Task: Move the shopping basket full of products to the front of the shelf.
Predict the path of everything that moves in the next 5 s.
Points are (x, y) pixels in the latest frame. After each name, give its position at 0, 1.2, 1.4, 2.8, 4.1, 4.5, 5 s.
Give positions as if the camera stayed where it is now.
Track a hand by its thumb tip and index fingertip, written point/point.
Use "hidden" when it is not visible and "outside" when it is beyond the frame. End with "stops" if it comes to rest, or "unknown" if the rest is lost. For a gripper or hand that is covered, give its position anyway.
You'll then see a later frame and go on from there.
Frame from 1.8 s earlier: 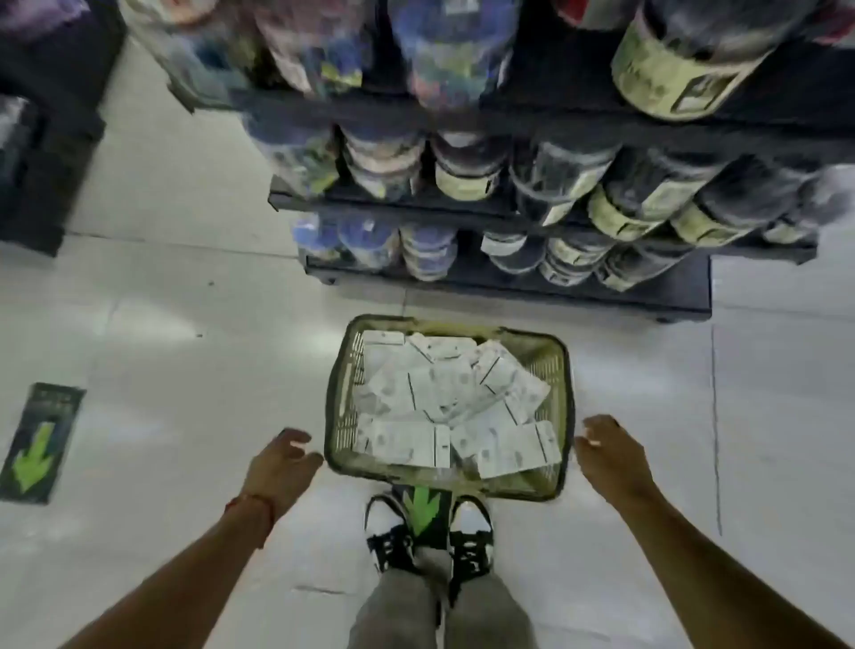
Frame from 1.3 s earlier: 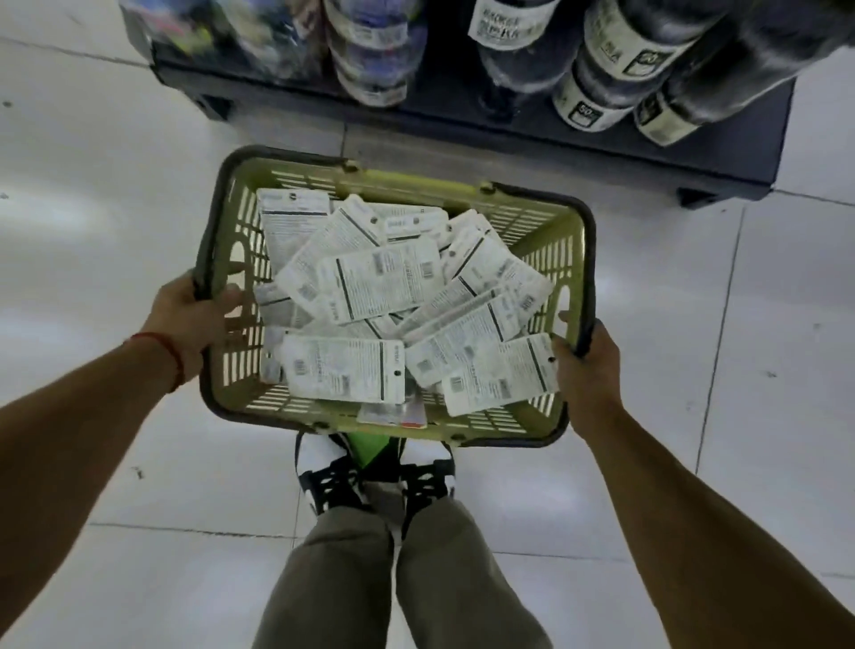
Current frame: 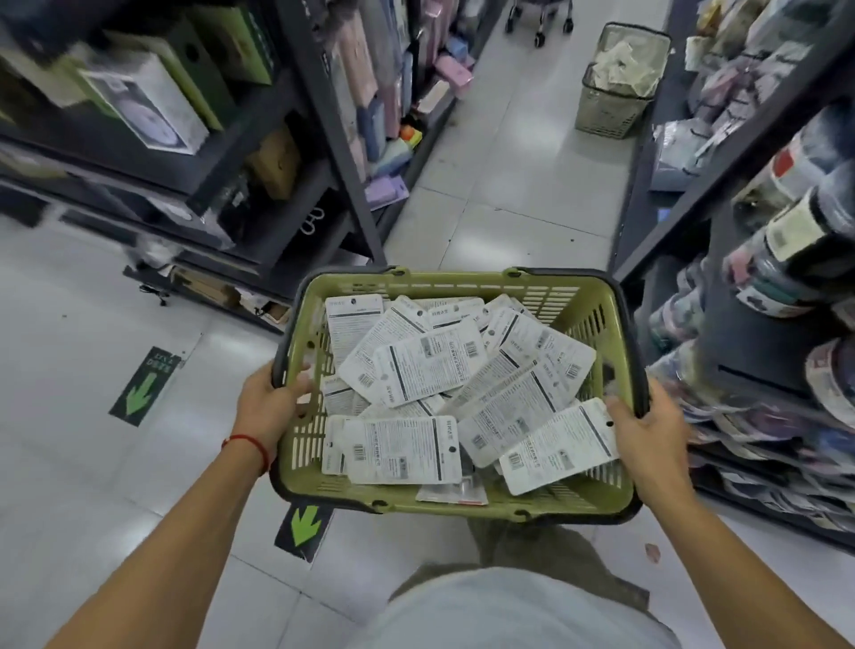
green shopping basket: (458, 392) outside outside outside outside (642, 2) outside
left hand: (311, 379)/(309, 369) outside outside outside outside outside outside
right hand: (609, 397)/(612, 382) (661, 8)/(677, 5) outside outside outside/(635, 3) (635, 14)/(634, 23) (641, 1)/(637, 10)

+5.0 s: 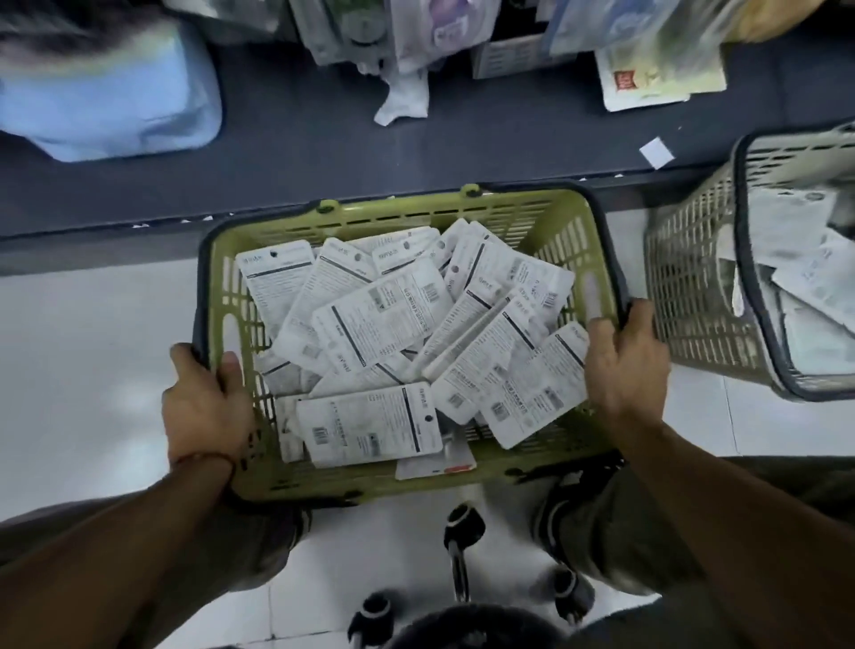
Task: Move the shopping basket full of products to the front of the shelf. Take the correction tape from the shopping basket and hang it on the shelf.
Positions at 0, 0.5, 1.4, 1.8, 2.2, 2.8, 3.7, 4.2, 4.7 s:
green shopping basket: (417, 343) (423, 345) (418, 348) (396, 381) stops
white correction tape pack with red label: hidden hidden hidden (369, 336) (347, 255) (344, 193) (386, 307) (375, 282) outside
white correction tape pack with red label: hidden hidden hidden hidden hidden (480, 305) (373, 383) (373, 346) hidden
white correction tape pack with red label: hidden hidden hidden hidden hidden hidden (516, 415) (473, 381) hidden
left hand: (225, 355)/(203, 365) (220, 347)/(209, 363) (216, 345)/(205, 364) (351, 353)/(304, 297) (332, 303)/(352, 248) (322, 233)/(351, 189) (418, 356)/(415, 290) (422, 304)/(414, 253) (302, 65)/outside
right hand: (606, 319)/(612, 322) (592, 316)/(624, 314) (519, 333)/(527, 304) (520, 295)/(549, 276) (531, 271)/(539, 272) (501, 226)/(494, 209) (558, 372)/(587, 379) (512, 332)/(528, 336) (281, 118)/outside

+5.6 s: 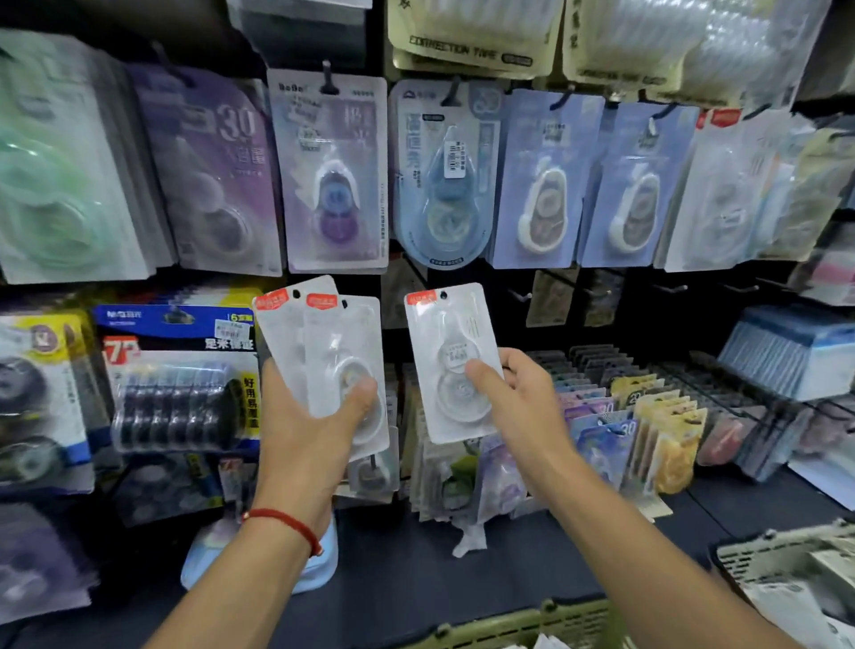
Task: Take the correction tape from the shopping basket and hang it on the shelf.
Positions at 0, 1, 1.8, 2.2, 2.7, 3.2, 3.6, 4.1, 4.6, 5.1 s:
white correction tape pack with red label: (291, 345) (376, 373) (356, 353) (391, 362) (453, 367) (438, 346) (414, 318) stops
white correction tape pack with red label: (347, 375) (434, 383) (439, 347) (413, 282) (413, 282) (413, 282) hidden hidden hidden hidden
white correction tape pack with red label: (454, 363) (405, 280) (405, 280) hidden hidden hidden hidden hidden hidden hidden
left hand: (368, 377)/(318, 335) (450, 390)/(408, 361) (366, 379)/(347, 367) (381, 394)/(383, 366) (455, 394)/(435, 345) (427, 427)/(414, 371) (417, 519)/(422, 487) outside outside outside
right hand: (468, 359)/(467, 362) (456, 404)/(449, 395) (459, 356)/(463, 337) (447, 340)/(437, 337) (469, 372)/(463, 349) (454, 363)/(443, 345) (460, 386)/(456, 374) outside outside outside

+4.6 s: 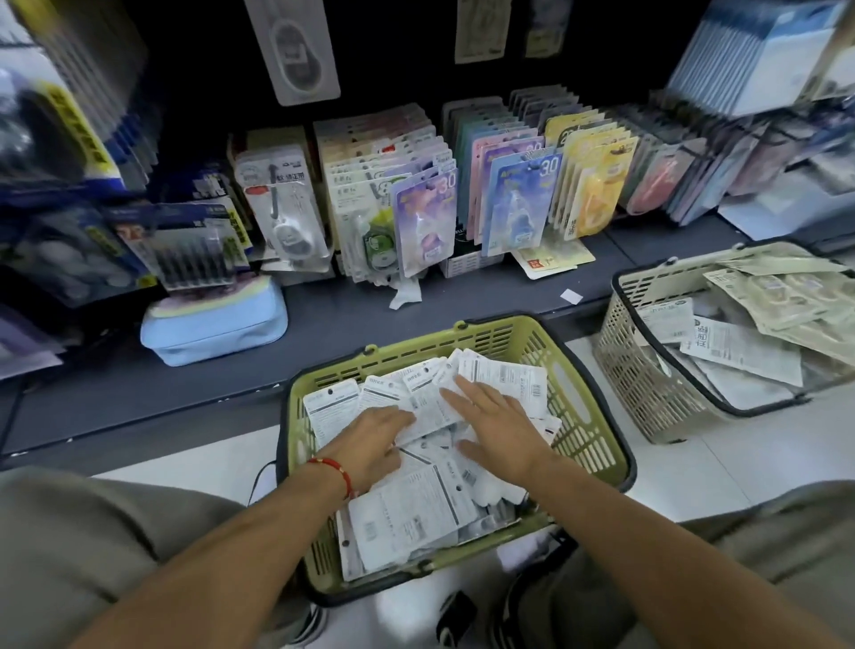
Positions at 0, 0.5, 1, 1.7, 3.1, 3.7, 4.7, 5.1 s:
white correction tape pack with red label: (425, 405) (410, 382) (396, 398) (393, 367) (354, 314) (115, 59) (91, 16) (152, 50)
white correction tape pack with red label: hidden (476, 377) (481, 385) (428, 393) (391, 316) (223, 104) (241, 79) (312, 51)
white correction tape pack with red label: hidden hidden hidden hidden (437, 312) (272, 5) outside outside
left hand: (394, 445)/(411, 413) (412, 393)/(406, 374) (406, 386)/(400, 365) (429, 401)/(423, 388) (387, 310)/(383, 305) (235, 101)/(174, 70) (239, 74)/(181, 58) (233, 120)/(190, 66)
right hand: (458, 436)/(443, 385) (454, 383)/(449, 401) (505, 386)/(510, 378) (435, 394)/(454, 326) (460, 295)/(444, 307) (332, 28)/(333, 29) (248, 77)/(272, 104) (316, 41)/(328, 43)

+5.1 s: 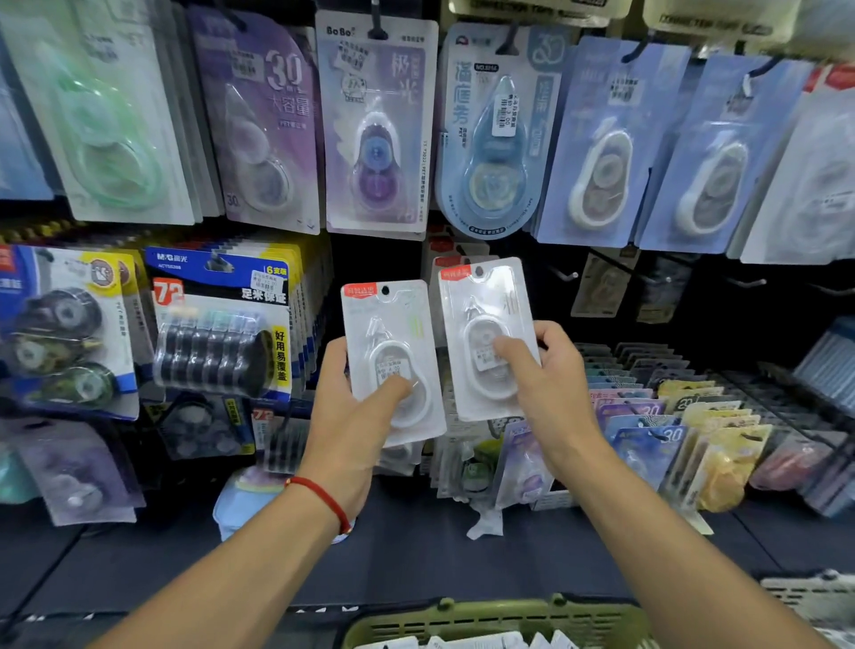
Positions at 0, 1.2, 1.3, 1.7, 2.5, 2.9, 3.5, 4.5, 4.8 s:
white correction tape pack with red label: (393, 361) (470, 342) (461, 333) (443, 288) (448, 357) stops
white correction tape pack with red label: (489, 339) (459, 262) (459, 262) hidden hidden hidden hidden hidden hidden
white correction tape pack with red label: hidden hidden hidden hidden hidden outside (473, 645) (473, 647) (465, 629)
left hand: (411, 385)/(394, 342) (450, 415)/(438, 345) (448, 431)/(437, 352) (426, 419)/(408, 361) (452, 630)/(477, 589) outside outside/(476, 617) outside/(488, 643) outside/(479, 632)
right hand: (499, 339)/(502, 332) (487, 345)/(509, 319) (477, 369)/(505, 317) (448, 348)/(438, 300) outside outside outside outside outside

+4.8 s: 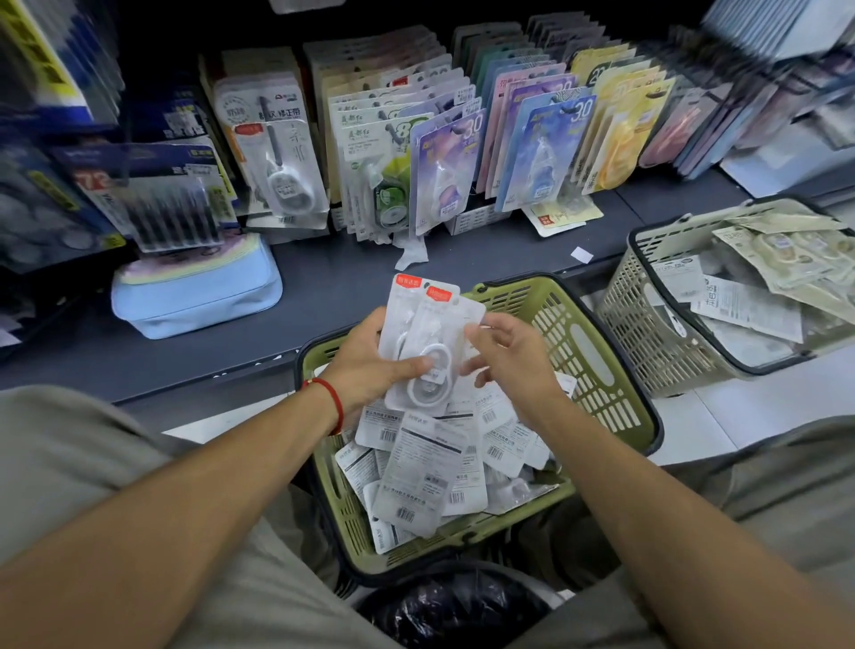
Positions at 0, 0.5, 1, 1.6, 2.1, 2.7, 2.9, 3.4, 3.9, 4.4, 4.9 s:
white correction tape pack with red label: (405, 321) (365, 322) (402, 317) (258, 65) outside outside outside (194, 7) outside outside outside
white correction tape pack with red label: (436, 351) (388, 336) (424, 325) (273, 27) outside outside outside outside outside stops
white correction tape pack with red label: hidden (466, 370) (459, 343) (361, 94) outside outside outside outside hidden hidden hidden
left hand: (436, 366)/(417, 322) (399, 344)/(375, 311) (443, 346)/(421, 305) (343, 124)/(317, 64) (220, 13)/outside outside outside (243, 45)/outside (243, 39)/outside (313, 56)/outside (317, 88)/outside
right hand: (471, 327)/(468, 329) (479, 353)/(482, 342) (452, 326)/(452, 316) (376, 114)/(398, 105) outside outside outside outside outside outside outside

